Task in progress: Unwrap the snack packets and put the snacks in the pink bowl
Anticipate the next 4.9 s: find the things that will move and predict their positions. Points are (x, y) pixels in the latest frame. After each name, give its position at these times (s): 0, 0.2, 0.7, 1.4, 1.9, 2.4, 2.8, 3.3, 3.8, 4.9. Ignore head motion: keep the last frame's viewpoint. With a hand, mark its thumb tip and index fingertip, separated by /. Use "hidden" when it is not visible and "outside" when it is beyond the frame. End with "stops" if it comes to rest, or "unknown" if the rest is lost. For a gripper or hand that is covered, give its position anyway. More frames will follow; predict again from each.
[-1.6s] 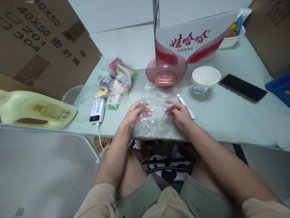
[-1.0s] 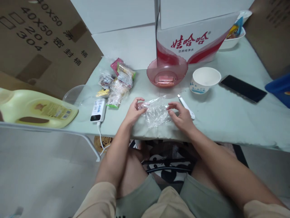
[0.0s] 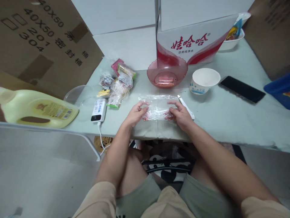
clear plastic wrap: (158, 108) (157, 108) (168, 117) (168, 100) (209, 73) (203, 81) hidden hidden hidden hidden
white and brown snack packet: (126, 81) (126, 81) (126, 81) (126, 81) (126, 81) (126, 81) (126, 81) (124, 81) (158, 104) (158, 115)
clear plastic wrap: (126, 81) (126, 81) (126, 81) (126, 81) (126, 81) (126, 81) (126, 81) (125, 81) (158, 104) (158, 115)
left hand: (150, 107)/(149, 104) (146, 109)/(148, 103) (155, 115)/(150, 104) (171, 98)/(168, 100) (204, 75)/(207, 74) (207, 79)/(207, 78) (172, 83)/(170, 87) (131, 80)/(126, 74) (152, 102)/(156, 97) (155, 113)/(153, 107)
right hand: (167, 108)/(166, 104) (170, 108)/(168, 104) (178, 118)/(184, 107) (185, 115)/(179, 109) (183, 106)/(183, 107) (186, 107)/(184, 107) (180, 115)/(176, 114) (159, 117)/(155, 118) (177, 119)/(171, 118) (187, 124)/(187, 113)

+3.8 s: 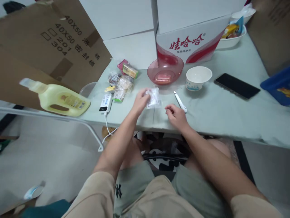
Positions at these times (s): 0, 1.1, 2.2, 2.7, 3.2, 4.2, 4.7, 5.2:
white and brown snack packet: (153, 98) (154, 108) (168, 108) (168, 107) (163, 109) (162, 111) (160, 113) (177, 104)
clear plastic wrap: (153, 98) (154, 108) (168, 108) (168, 107) (162, 108) (157, 109) (154, 118) (151, 109)
white utility knife: (180, 102) (181, 103) (189, 104) (199, 111) (204, 112) stops
left hand: (147, 96)/(152, 92) (151, 107)/(150, 101) (168, 109)/(163, 98) (167, 107)/(164, 101) (148, 101)/(151, 105) (150, 109)/(147, 112) (151, 113)/(150, 113) (141, 107)/(142, 110)
right hand: (168, 111)/(163, 111) (179, 117)/(179, 107) (195, 109)/(193, 105) (209, 115)/(204, 111) (171, 115)/(170, 108) (170, 123)/(168, 122) (166, 117)/(166, 109) (174, 109)/(174, 106)

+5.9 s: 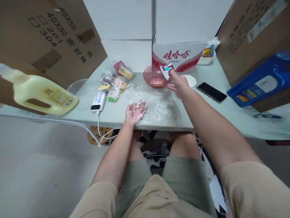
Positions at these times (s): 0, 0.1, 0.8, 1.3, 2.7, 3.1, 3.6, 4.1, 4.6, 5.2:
white and brown snack packet: (165, 77) (165, 74) (158, 76) stops
clear plastic wrap: (150, 106) (151, 107) (147, 107) (145, 110) (153, 116) (155, 119) (159, 118) (159, 121) (158, 128) (155, 134)
left hand: (135, 105)/(135, 106) (135, 105)/(135, 106) (138, 110)/(135, 107) (131, 108)/(128, 99) (132, 116)/(134, 113) (138, 114)/(139, 109) (141, 108)/(141, 107) (144, 113)/(142, 103) (148, 114)/(153, 102) (151, 125)/(153, 123)

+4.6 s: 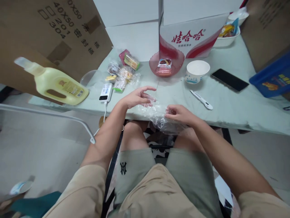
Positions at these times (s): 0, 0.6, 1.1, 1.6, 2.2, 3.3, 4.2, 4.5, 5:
clear plastic wrap: (161, 117) (158, 123) (159, 122) (164, 120) (166, 118) (169, 119) (186, 112) (182, 112) (197, 65)
left hand: (150, 102)/(156, 90) (154, 115)/(156, 112) (155, 116)/(156, 114) (157, 118)/(158, 112) (160, 108)/(158, 107) (156, 114)/(158, 114) (185, 116)/(183, 111) (180, 110)/(177, 107) (156, 103)/(156, 99)
right hand: (164, 116)/(167, 116) (168, 115)/(166, 116) (169, 121)/(166, 114) (171, 120)/(168, 114) (185, 123)/(176, 118) (188, 114)/(181, 115) (185, 117)/(183, 114) (183, 115)/(185, 110) (201, 59)/(202, 65)

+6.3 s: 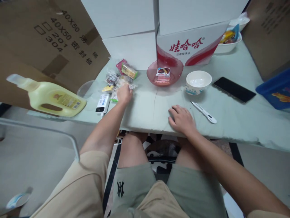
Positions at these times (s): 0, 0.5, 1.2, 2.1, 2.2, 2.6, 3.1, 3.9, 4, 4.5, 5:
white utility knife: (204, 113) (204, 113) (204, 113) (204, 113) (204, 113) (204, 113) (204, 113) (203, 110) (202, 110) (183, 108) (184, 128)
yellow snack packet: (126, 85) (161, 111) (166, 115) (166, 115) (166, 113) (169, 111) (168, 108) (171, 108) (172, 110) stops
clear plastic wrap: (128, 85) (161, 110) (165, 113) (166, 110) (167, 110) (171, 107) (168, 108) (171, 108) (173, 110) stops
left hand: (130, 91)/(131, 89) (154, 109)/(152, 100) (151, 117)/(151, 114) (168, 115)/(163, 104) (168, 115)/(163, 103) (165, 115)/(168, 109) (163, 113)/(165, 107) (165, 117)/(170, 111) (166, 119)/(171, 110) (169, 117)/(172, 112) (169, 117)/(172, 112)
right hand: (170, 117)/(169, 111) (171, 117)/(170, 111) (172, 116)/(171, 105) (169, 121)/(167, 112) (169, 122)/(168, 112) (174, 116)/(176, 105) (173, 114)/(169, 110) (201, 116)/(201, 109) (207, 116)/(208, 112) (185, 114)/(182, 107) (188, 138)/(184, 129)

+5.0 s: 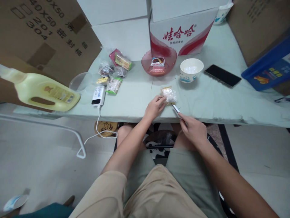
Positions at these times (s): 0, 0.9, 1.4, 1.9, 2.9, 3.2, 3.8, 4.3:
white utility knife: (179, 112) (200, 104) (200, 104) (200, 104) (200, 104) (200, 104) (200, 104) hidden
yellow snack packet: (169, 96) (168, 98) (166, 97) (161, 97) (165, 101) (166, 99) (173, 94) (176, 95)
clear plastic wrap: (169, 96) (168, 97) (165, 97) (164, 97) (166, 97) (168, 101) (168, 98) (174, 104)
left hand: (165, 104)/(167, 99) (166, 103)/(161, 91) (145, 94)/(146, 95) (143, 96)/(138, 92) (152, 102)/(153, 95) (156, 104)/(159, 96) (153, 101)/(155, 93) (152, 100)/(155, 94)
right hand: (182, 120)/(179, 113) (172, 101)/(174, 90) (179, 96)/(182, 92) (183, 95)/(191, 87) (174, 104)/(171, 99) (171, 101)/(172, 94) (178, 97)/(180, 93) (185, 83)/(183, 84)

